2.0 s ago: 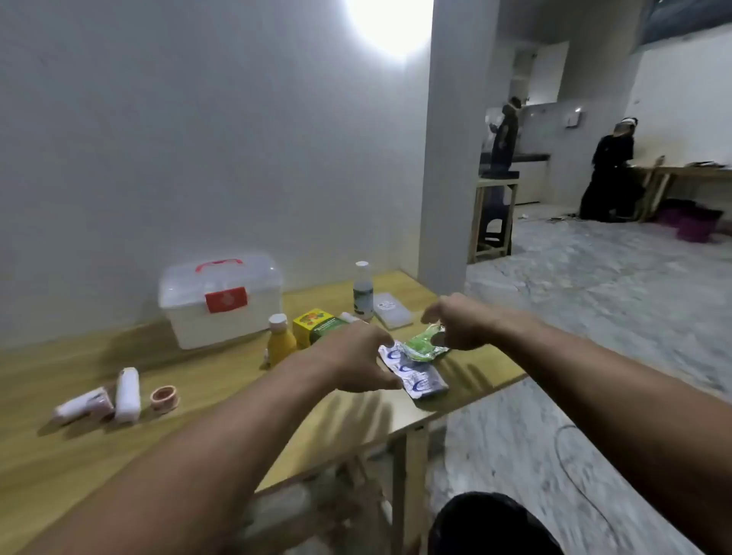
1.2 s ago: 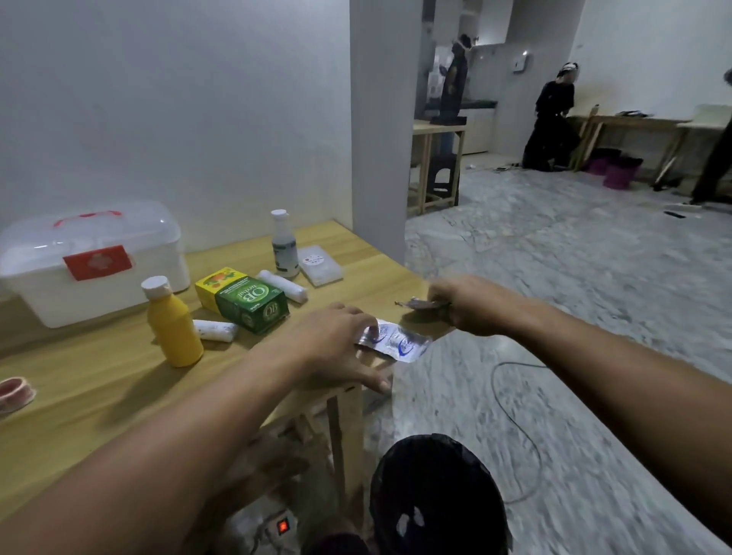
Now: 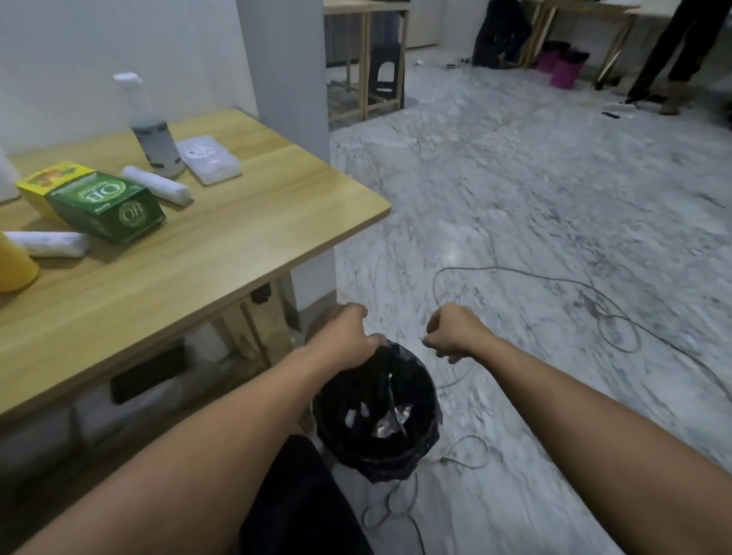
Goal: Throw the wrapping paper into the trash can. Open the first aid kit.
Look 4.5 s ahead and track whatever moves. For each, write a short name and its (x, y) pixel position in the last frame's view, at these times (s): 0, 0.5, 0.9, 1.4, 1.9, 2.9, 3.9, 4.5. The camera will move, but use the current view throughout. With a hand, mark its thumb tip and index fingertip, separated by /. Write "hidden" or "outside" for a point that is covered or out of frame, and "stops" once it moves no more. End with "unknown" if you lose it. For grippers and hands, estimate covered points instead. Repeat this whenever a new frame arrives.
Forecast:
translucent first aid kit with red latch: (6, 177) (6, 177) (6, 177) (6, 177) (6, 177) outside outside outside
left hand: (385, 334)/(363, 307) (392, 255)/(372, 250) (122, 149)/(119, 138) outside outside outside outside outside
right hand: (431, 339)/(432, 344) (390, 229)/(389, 216) (217, 130)/(215, 116) outside outside outside outside outside

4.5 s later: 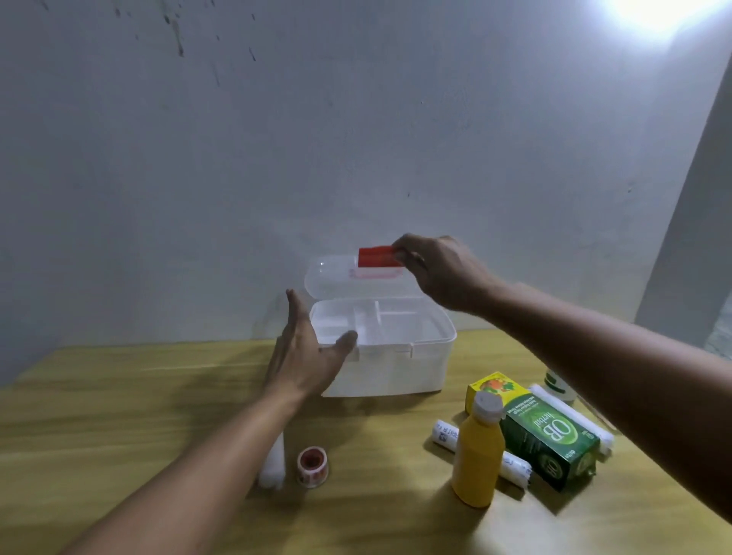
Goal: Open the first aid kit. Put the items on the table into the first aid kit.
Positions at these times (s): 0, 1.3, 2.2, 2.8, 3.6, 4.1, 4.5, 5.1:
translucent first aid kit with red latch: (381, 339) (394, 353) stops
green and yellow medicine box: (534, 428) (541, 433) (433, 316) (399, 328) (428, 351) stops
flat white gauze packet: (621, 409) (621, 409) (621, 409) (621, 409) (621, 409) (607, 365) (538, 270) (414, 335)
left hand: (357, 330)/(292, 283) (389, 326)/(365, 300) (379, 323)/(354, 301) (379, 322)/(353, 298) (394, 334)/(357, 321) (397, 331)/(372, 300) (394, 331)/(375, 301) (391, 327)/(369, 303)
right hand: (398, 248)/(391, 248) (500, 424)/(510, 384) (430, 315)/(422, 299) (406, 328)/(407, 312) (589, 391)/(596, 383) (617, 378)/(625, 371) (573, 282)/(563, 267) (429, 339)/(414, 322)

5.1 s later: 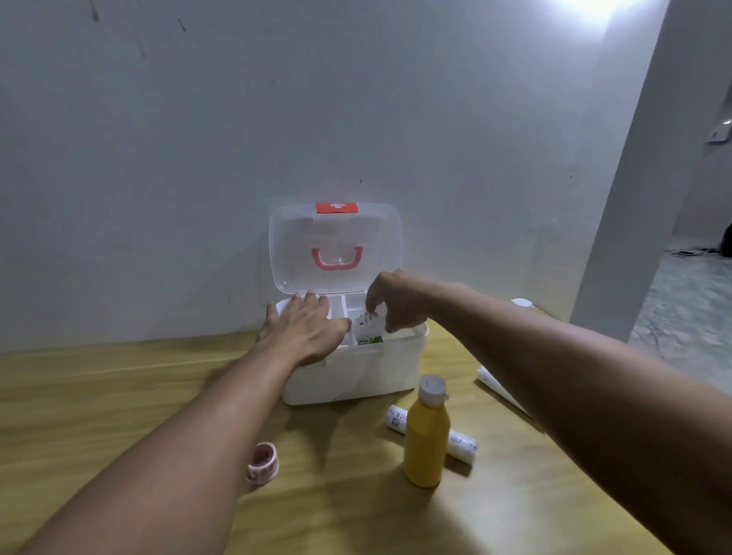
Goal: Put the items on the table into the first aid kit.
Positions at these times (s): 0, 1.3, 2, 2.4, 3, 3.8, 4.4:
white bottle with green label: (522, 304) (396, 294) (364, 324) stops
yellow bottle with white cap: (427, 433) (427, 433) (427, 433) (426, 434) (406, 306) (401, 321) (401, 321)
long white bandage roll: (431, 434) (431, 434) (431, 434) (431, 434) (431, 434) (431, 434) (506, 398)
long white bandage roll: (503, 391) (503, 391) (503, 391) (503, 391) (503, 391) (518, 397) (530, 402)
left hand: (344, 316)/(323, 292) (340, 318)/(332, 295) (326, 320)/(318, 305) (329, 322)/(327, 307) (319, 321)/(328, 302) stops
right hand: (384, 325)/(369, 310) (400, 272)/(402, 248) (362, 331)/(361, 303) (432, 414)/(410, 389) (402, 275)/(402, 257) (398, 394)/(412, 384) (473, 383)/(482, 371)

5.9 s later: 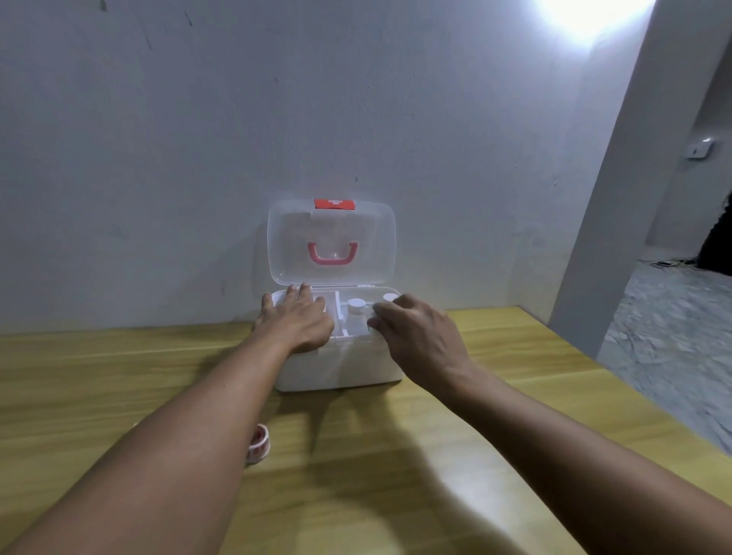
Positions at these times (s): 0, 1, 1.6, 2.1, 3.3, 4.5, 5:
short white gauze roll: hidden (206, 439) (206, 439) (225, 428) (308, 282) (327, 312) (327, 312)
left hand: (314, 314)/(318, 294) (222, 399)/(231, 382) (175, 426)/(203, 406) (253, 413)/(215, 419) (317, 285)/(296, 284) (183, 455)/(210, 411) (251, 462)/(279, 412)
right hand: (371, 314)/(378, 315) (348, 357)/(363, 292) (345, 366)/(364, 292) stops

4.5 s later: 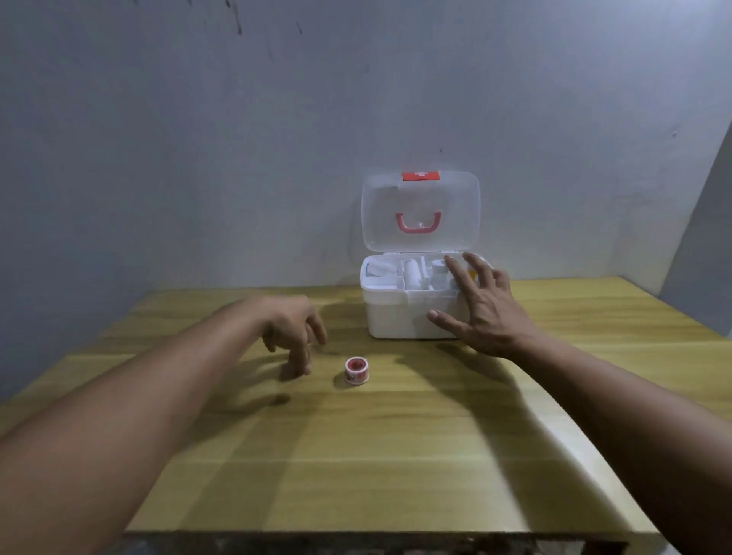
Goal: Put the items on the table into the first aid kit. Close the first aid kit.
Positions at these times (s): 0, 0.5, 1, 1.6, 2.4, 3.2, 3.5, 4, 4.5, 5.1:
red and white tape roll: (357, 370) (362, 373) (375, 269) (396, 280) (397, 280) hidden hidden hidden hidden hidden
left hand: (307, 371)/(321, 346) (354, 384)/(374, 351) (375, 285)/(374, 279) (386, 274)/(392, 259) (398, 263)/(398, 265) (407, 281)/(403, 284) (413, 265)/(391, 274) (409, 280)/(392, 275) (410, 279)/(395, 262) (388, 261)/(383, 236)
right hand: (429, 313)/(447, 256) (427, 312)/(447, 256) (427, 312)/(447, 255) (427, 311)/(446, 254) (426, 313)/(447, 255) (427, 312)/(447, 255) (428, 311)/(446, 254) (432, 201)/(437, 167) (424, 172)/(424, 168) (433, 283)/(427, 273)

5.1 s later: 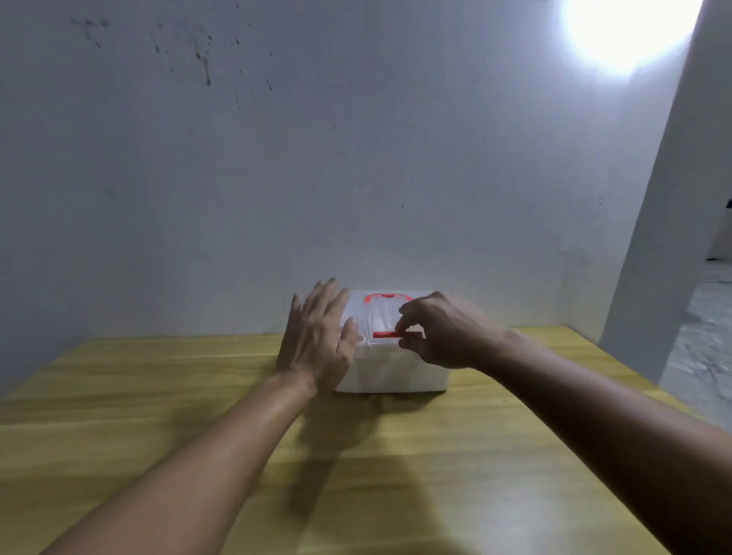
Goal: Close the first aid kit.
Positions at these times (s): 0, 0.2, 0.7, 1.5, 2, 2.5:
translucent first aid kit with red latch: (389, 341) (391, 343) (391, 343) (390, 336) (384, 326) (383, 323)
left hand: (353, 316)/(348, 289) (375, 320)/(358, 329) (384, 360)/(360, 320) (380, 349)/(358, 316) (376, 336)/(356, 303) (373, 336)/(354, 292)
right hand: (398, 338)/(391, 327) (402, 337)/(398, 307) (406, 358)/(406, 302) (404, 348)/(404, 296) (398, 337)/(398, 289) (396, 335)/(397, 285)

